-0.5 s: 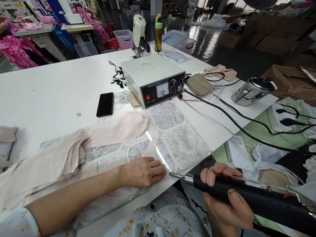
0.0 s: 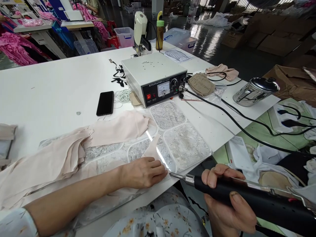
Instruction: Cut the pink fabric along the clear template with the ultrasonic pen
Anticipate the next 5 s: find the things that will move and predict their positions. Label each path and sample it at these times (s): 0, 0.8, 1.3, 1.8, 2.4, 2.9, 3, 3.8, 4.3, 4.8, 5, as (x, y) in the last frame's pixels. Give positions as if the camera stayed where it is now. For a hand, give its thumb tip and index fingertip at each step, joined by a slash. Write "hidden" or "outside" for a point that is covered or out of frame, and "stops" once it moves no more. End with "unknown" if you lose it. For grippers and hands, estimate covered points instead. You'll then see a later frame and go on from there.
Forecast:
black ultrasonic cutting pen: (253, 199) (253, 198) (251, 198) (251, 200) (254, 201) (248, 195) (243, 192) (234, 183) (231, 181) (224, 175) (227, 178)
pale pink fabric piece: (123, 190) (123, 190) (123, 191) (124, 191) (124, 190) (122, 193) (122, 195) stops
left hand: (163, 175)/(165, 174) (163, 175)/(167, 173) (162, 175)/(167, 172) (163, 175)/(167, 173) (160, 173)/(165, 171) (157, 173)/(164, 168) (158, 173)/(164, 168) (156, 173)/(162, 167) stops
right hand: (236, 194)/(228, 177) (236, 193)/(228, 177) (232, 191)/(228, 183) (230, 193)/(227, 186) (229, 189)/(224, 181) (231, 190)/(226, 180) (228, 189)/(224, 179) (216, 179)/(214, 174) (213, 178)/(211, 171) (203, 170)/(204, 165) (209, 173)/(207, 168)

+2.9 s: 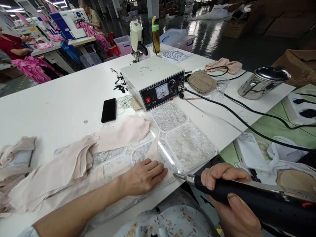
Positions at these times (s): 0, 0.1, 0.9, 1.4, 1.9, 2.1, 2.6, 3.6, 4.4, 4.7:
black ultrasonic cutting pen: (253, 197) (247, 194) (236, 185) (233, 183) (224, 176) (228, 180) (236, 189) (223, 177) (227, 186) (230, 194)
pale pink fabric piece: (126, 196) (127, 198) (126, 198) (126, 199) (125, 199) (126, 200) (126, 203) (126, 202) (125, 205) (124, 209)
left hand: (160, 176)/(167, 171) (161, 176)/(167, 171) (159, 175)/(165, 170) (158, 176)/(164, 170) (159, 176)/(164, 171) (159, 177)/(164, 171) (157, 178)/(164, 172) (154, 178)/(161, 169) (153, 179)/(161, 172) (151, 184)/(159, 177)
right hand: (234, 192)/(228, 182) (231, 191)/(226, 181) (217, 181)/(215, 176) (215, 180)/(212, 173) (203, 171)/(203, 166) (209, 175)/(207, 169) (212, 182)/(211, 177) (202, 171)/(201, 164) (205, 179)/(204, 173) (206, 186)/(204, 180)

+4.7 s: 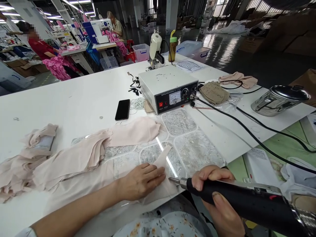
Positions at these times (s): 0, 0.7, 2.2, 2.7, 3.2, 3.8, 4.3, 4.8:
black ultrasonic cutting pen: (239, 198) (240, 199) (240, 203) (233, 175) (222, 164) (215, 157) (214, 156) (231, 184)
pale pink fabric piece: (131, 200) (134, 188) (134, 185) stops
left hand: (158, 182)/(165, 177) (160, 177)/(167, 169) (158, 176)/(164, 169) unknown
right hand: (215, 189)/(213, 183) (213, 188)/(212, 180) (212, 192)/(211, 182) (208, 162)/(210, 155) (200, 154)/(202, 147) (193, 149)/(196, 143) (195, 148)/(197, 142) (214, 180)/(208, 170)

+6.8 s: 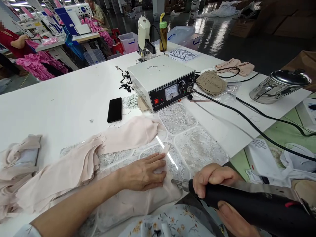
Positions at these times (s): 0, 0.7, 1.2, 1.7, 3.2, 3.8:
black ultrasonic cutting pen: (246, 204) (252, 207) (247, 200) (242, 195) (232, 176) (230, 173)
left hand: (163, 186)/(163, 176) (167, 176)/(165, 176) stops

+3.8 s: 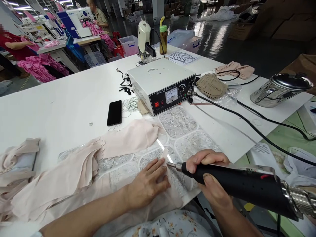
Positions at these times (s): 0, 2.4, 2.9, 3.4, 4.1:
black ultrasonic cutting pen: (235, 184) (242, 183) (232, 166) (214, 161) (213, 160)
left hand: (167, 184)/(167, 182) (161, 185)/(167, 177) stops
right hand: (204, 172)/(205, 165) (227, 177)/(225, 162) (214, 163)/(208, 152) (195, 161)/(193, 153) (194, 161)/(193, 156)

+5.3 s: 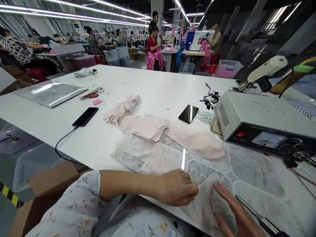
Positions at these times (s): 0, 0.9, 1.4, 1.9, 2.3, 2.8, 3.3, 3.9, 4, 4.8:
black ultrasonic cutting pen: (281, 234) (281, 234) (281, 234) (281, 234) (281, 234) (281, 234) (281, 234) (281, 234) (281, 234) outside
pale pink fabric piece: (197, 201) (150, 154) (153, 155) (151, 126) (141, 122) stops
pale pink fabric piece: (197, 142) (197, 142) (197, 142) (197, 142) (188, 135) (193, 138) (175, 162) (184, 169) (184, 167) (180, 173)
left hand: (192, 202)/(190, 198) (134, 145)/(138, 149) (132, 150)/(134, 155) (134, 114)/(136, 117) (167, 138)/(171, 137) (178, 133)/(177, 137) (152, 157)/(147, 163) (178, 177)/(191, 174) (178, 176)/(189, 172) (200, 197)/(219, 197)
right hand: (216, 213)/(218, 190) (161, 163)/(154, 162) (158, 174)/(152, 171) (165, 116)/(167, 116) (200, 150)/(198, 145) (193, 153)/(195, 142) (203, 185)/(193, 178) (233, 208)/(220, 191) (235, 210)/(224, 193) outside

